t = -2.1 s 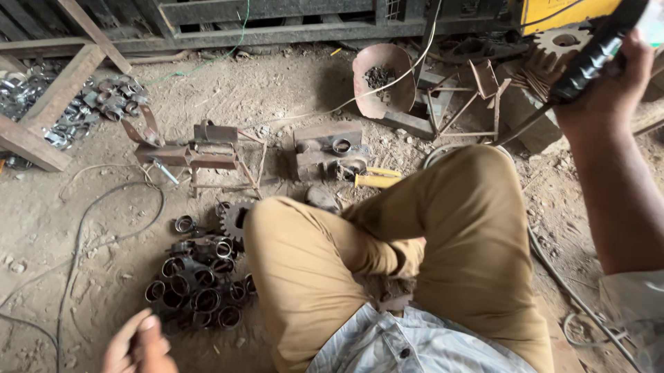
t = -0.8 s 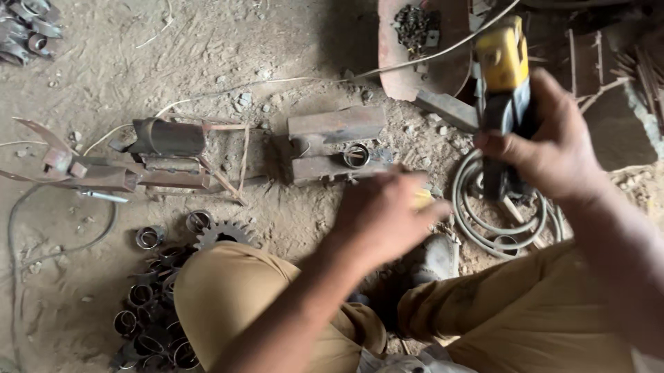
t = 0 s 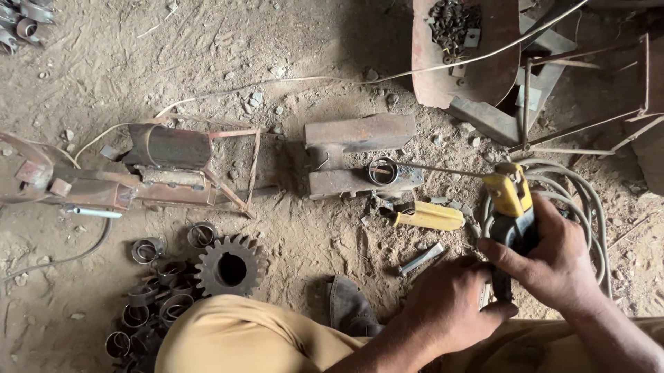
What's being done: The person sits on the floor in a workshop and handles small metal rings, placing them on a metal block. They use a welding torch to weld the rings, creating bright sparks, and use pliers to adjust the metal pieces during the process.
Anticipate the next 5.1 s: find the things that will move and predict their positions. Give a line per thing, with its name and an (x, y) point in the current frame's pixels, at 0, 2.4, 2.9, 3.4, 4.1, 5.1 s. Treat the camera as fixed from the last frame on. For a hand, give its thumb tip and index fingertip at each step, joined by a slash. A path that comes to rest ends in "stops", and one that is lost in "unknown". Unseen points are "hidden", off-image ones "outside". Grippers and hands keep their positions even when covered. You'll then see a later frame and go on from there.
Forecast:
yellow and black welding electrode holder: (513, 220) (593, 155) (563, 177) (556, 186) (571, 199) (575, 199)
dark-handled pliers: hidden outside hidden hidden (362, 193) (340, 188)
left hand: (511, 313)/(490, 285) outside unknown
right hand: (484, 248)/(502, 211) (546, 180)/(577, 159) (517, 203)/(552, 178) (515, 208)/(550, 191) (530, 215)/(562, 199) (532, 221)/(560, 191)

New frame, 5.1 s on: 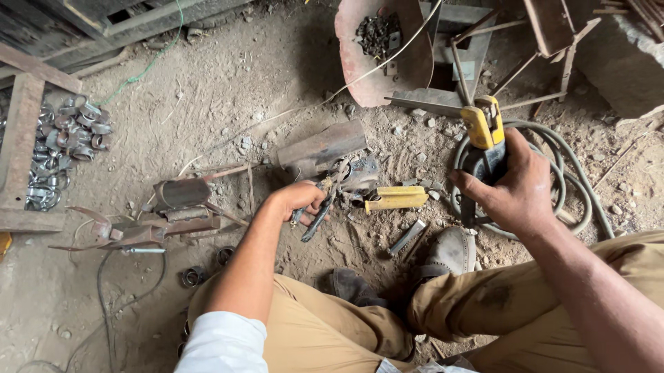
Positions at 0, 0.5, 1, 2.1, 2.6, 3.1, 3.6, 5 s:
yellow and black welding electrode holder: (487, 147) (481, 148) (476, 148) (475, 147) (475, 147) (475, 146) (476, 144) (445, 197)
dark-handled pliers: (328, 193) (314, 183) (314, 176) (315, 170) (313, 161) (317, 164) (316, 168) (326, 180)
left hand: (318, 206)/(325, 204) (302, 190)/(302, 190) (301, 181)/(299, 181) (290, 170)/(289, 169) (293, 158)/(295, 156) (299, 171)/(298, 161) (292, 169)/(294, 162) (306, 197)/(316, 191)
right hand: (453, 176)/(477, 144) (449, 172)/(473, 146) (445, 175)/(472, 150) (447, 175)/(472, 148) (446, 175)/(471, 148) (446, 173)/(472, 145) (447, 172)/(471, 140) (419, 218)/(439, 191)

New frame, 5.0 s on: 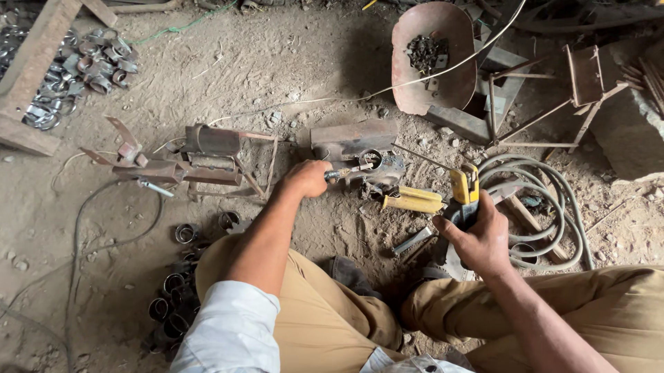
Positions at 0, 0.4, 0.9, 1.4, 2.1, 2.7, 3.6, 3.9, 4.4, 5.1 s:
yellow and black welding electrode holder: (464, 205) (458, 207) (455, 204) (453, 204) (451, 205) (449, 205) stops
left hand: (320, 183)/(330, 180) (317, 177)/(326, 178) (314, 183)/(326, 182) (316, 179)/(327, 176) (318, 185)/(325, 180) (321, 192)/(328, 185) (333, 199)/(334, 195) (328, 203)/(334, 199) (323, 187)/(329, 187) (321, 191)/(327, 187)
right hand: (436, 218)/(457, 200) (431, 222)/(451, 203) (428, 218)/(448, 202) (427, 217)/(446, 201) (425, 218)/(446, 203) (424, 218)/(445, 203) stops

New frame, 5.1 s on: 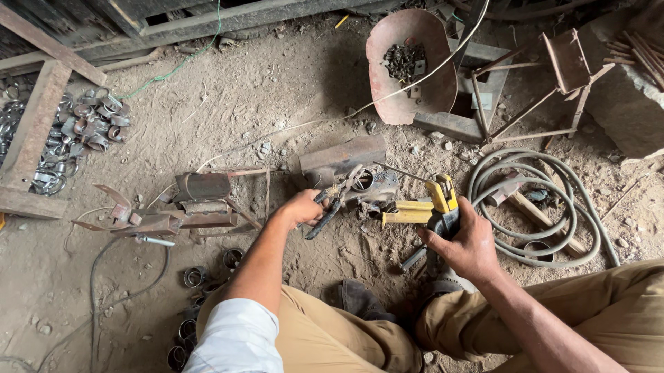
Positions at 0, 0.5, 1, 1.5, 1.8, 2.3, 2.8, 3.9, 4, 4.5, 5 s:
dark-handled pliers: (338, 196) (344, 193) (343, 195) (345, 205) (350, 211) (350, 212) (346, 205) (342, 201) stops
left hand: (322, 213)/(328, 208) (325, 218)/(330, 211) (327, 220)/(334, 214) (343, 233)/(345, 226) (350, 240)/(350, 233) (350, 239)/(352, 234) (341, 227)/(341, 226) (335, 214)/(334, 208) (337, 214)/(334, 205) (341, 214)/(338, 205) (324, 211)/(331, 196)

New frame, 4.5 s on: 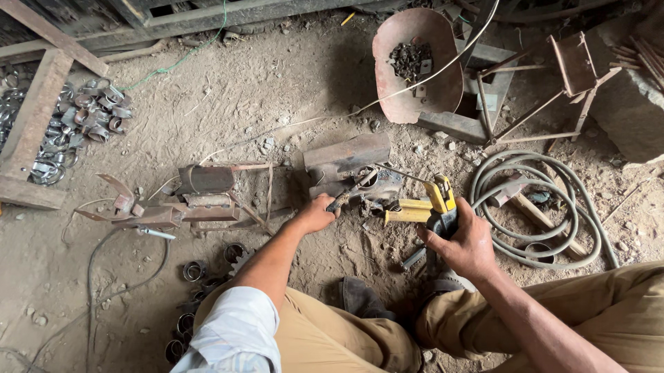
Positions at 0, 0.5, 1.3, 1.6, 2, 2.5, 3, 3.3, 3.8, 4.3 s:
left hand: (342, 211)/(340, 203) (325, 208)/(332, 193) (322, 210)/(328, 190) (318, 206)/(327, 189) stops

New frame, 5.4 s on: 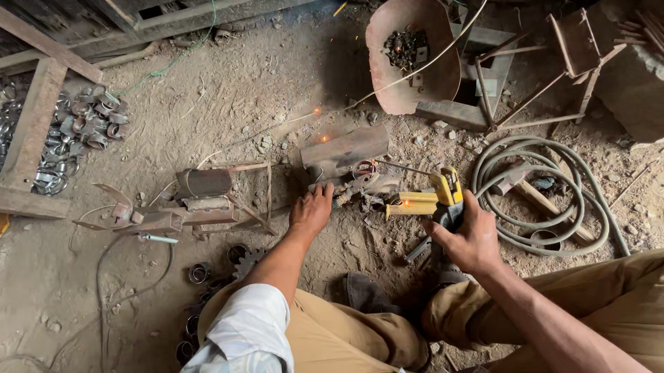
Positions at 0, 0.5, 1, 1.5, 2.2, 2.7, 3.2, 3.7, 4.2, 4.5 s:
yellow and black welding electrode holder: (449, 206) (447, 207) (446, 206) (448, 206) (445, 206) (449, 205) (446, 206) (446, 207) (429, 220) (476, 200)
right hand: (427, 223)/(445, 201) (426, 225)/(445, 210) (427, 224)/(440, 202) (427, 223)/(444, 206) (425, 226)/(444, 207) (428, 223)/(444, 201) (425, 225)/(444, 207) (428, 226)/(445, 207) (425, 243)/(437, 222) (459, 198)/(465, 194)

